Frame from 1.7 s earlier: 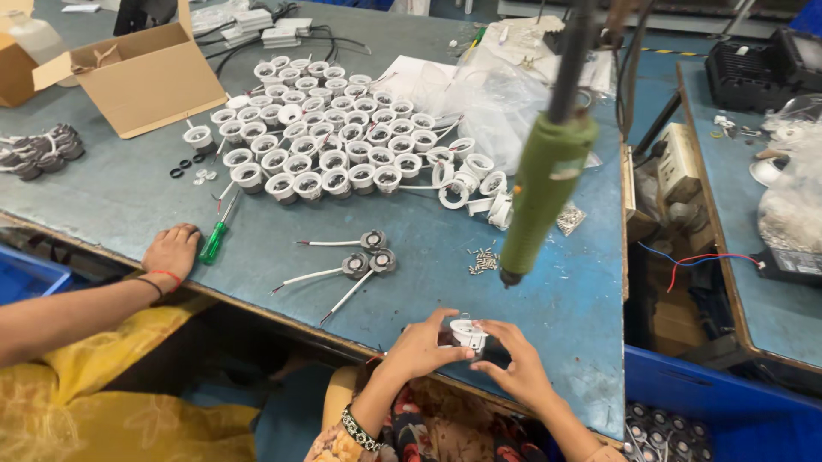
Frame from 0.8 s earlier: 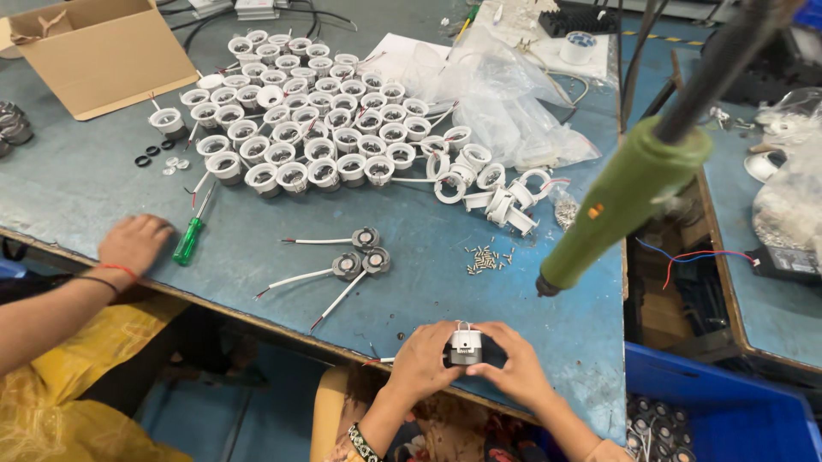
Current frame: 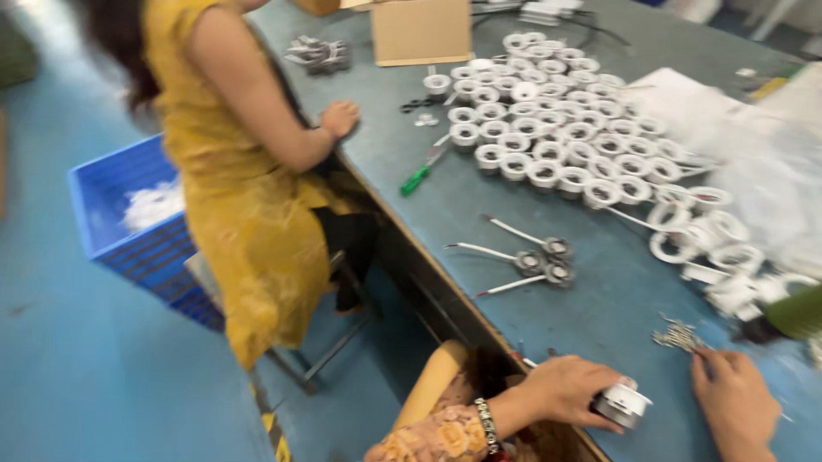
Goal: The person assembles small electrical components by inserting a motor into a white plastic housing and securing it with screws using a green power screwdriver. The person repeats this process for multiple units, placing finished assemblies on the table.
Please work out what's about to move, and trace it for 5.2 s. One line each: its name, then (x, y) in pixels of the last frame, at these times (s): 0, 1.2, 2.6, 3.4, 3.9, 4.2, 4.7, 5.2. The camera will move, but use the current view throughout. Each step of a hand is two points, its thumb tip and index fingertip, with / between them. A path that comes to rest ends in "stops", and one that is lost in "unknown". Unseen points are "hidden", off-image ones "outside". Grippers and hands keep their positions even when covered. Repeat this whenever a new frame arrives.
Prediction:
green power screwdriver: (794, 317) (794, 317) outside outside outside outside outside outside
white housing with wired motor: (620, 404) (626, 406) (646, 421) (651, 419) (654, 414) (650, 414) (654, 417) (647, 433)
left hand: (618, 434)/(622, 387) (616, 430)/(627, 388) (643, 444)/(657, 414) (649, 439)/(662, 409) (656, 449)/(668, 409) (650, 444)/(661, 411) (656, 451)/(661, 408) outside/(663, 413)
right hand: (696, 354)/(703, 356) (638, 431)/(636, 410) outside outside outside outside outside/(779, 453) outside

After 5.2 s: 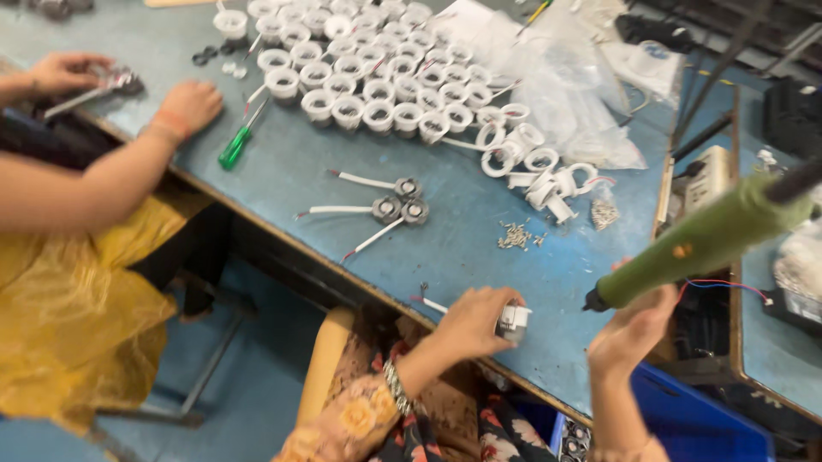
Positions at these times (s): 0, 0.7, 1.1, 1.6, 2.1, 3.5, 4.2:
green power screwdriver: (700, 237) (624, 155) (624, 155) (624, 155) (624, 155) (702, 92) (675, 311)
white housing with wired motor: (511, 322) (493, 324) stops
left hand: (518, 346)/(518, 302) (503, 350)/(503, 302) (504, 348)/(501, 304) (500, 343)/(495, 302) (504, 347)/(502, 295) (501, 349)/(501, 305) (505, 347)/(505, 308)
right hand: (655, 321)/(642, 276) (506, 346)/(512, 306) (553, 253)/(553, 241) (545, 249)/(551, 245) (546, 347)/(545, 340) (640, 135)/(666, 109) (723, 348)/(614, 293)

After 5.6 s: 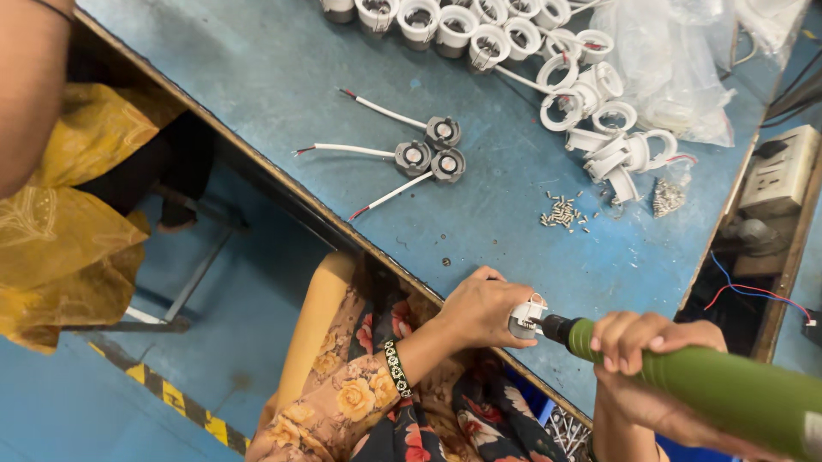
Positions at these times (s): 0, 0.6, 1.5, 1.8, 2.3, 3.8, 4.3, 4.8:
green power screwdriver: (713, 385) (657, 323) (821, 146) stops
white housing with wired motor: (527, 318) (518, 302) (477, 213) (335, 59) (350, 74) stops
gray motor with white wire: (412, 157) (412, 157) (412, 157) (412, 157) (420, 159) (569, 332) (569, 332) (558, 311)
white plastic ring housing: hidden hidden hidden hidden hidden (552, 366) (513, 302) (516, 281)
left hand: (532, 346)/(535, 308) (526, 330)/(528, 295) (467, 246)/(458, 217) (350, 90)/(343, 72) (424, 181)/(426, 141) (534, 397)/(572, 339) (518, 335)/(519, 272) (520, 309)/(524, 252)
right hand: (783, 448)/(658, 358) (709, 353)/(641, 325) (604, 327)/(619, 316) (546, 327)/(566, 315) (551, 347)/(562, 342) (572, 383)/(561, 374) (540, 305)/(551, 279) (506, 320)/(539, 265)

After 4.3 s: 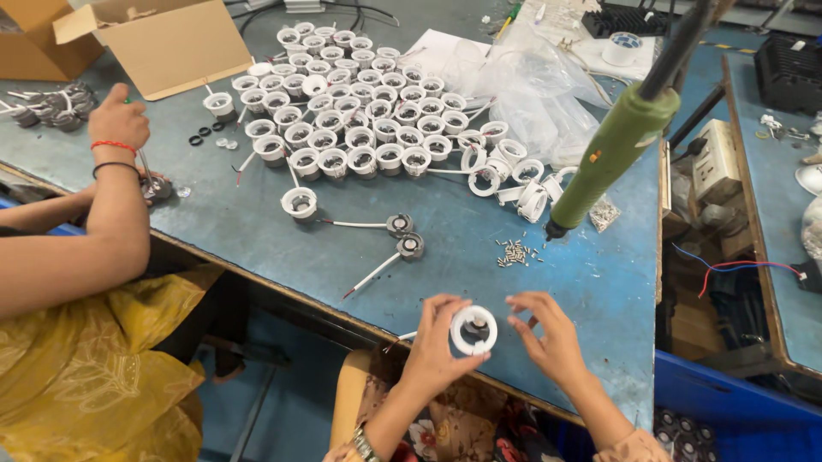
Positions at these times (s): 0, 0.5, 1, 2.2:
gray motor with white wire: (471, 336) (485, 319) stops
white plastic ring housing: (473, 330) (484, 315) (488, 317) (491, 318)
left hand: (487, 358)/(469, 303) (492, 338)/(479, 288) (492, 340)/(485, 290) (494, 342)/(488, 290)
right hand: (509, 330)/(509, 304) (489, 354)/(501, 297) (498, 329)/(498, 293) (489, 339)/(499, 296)

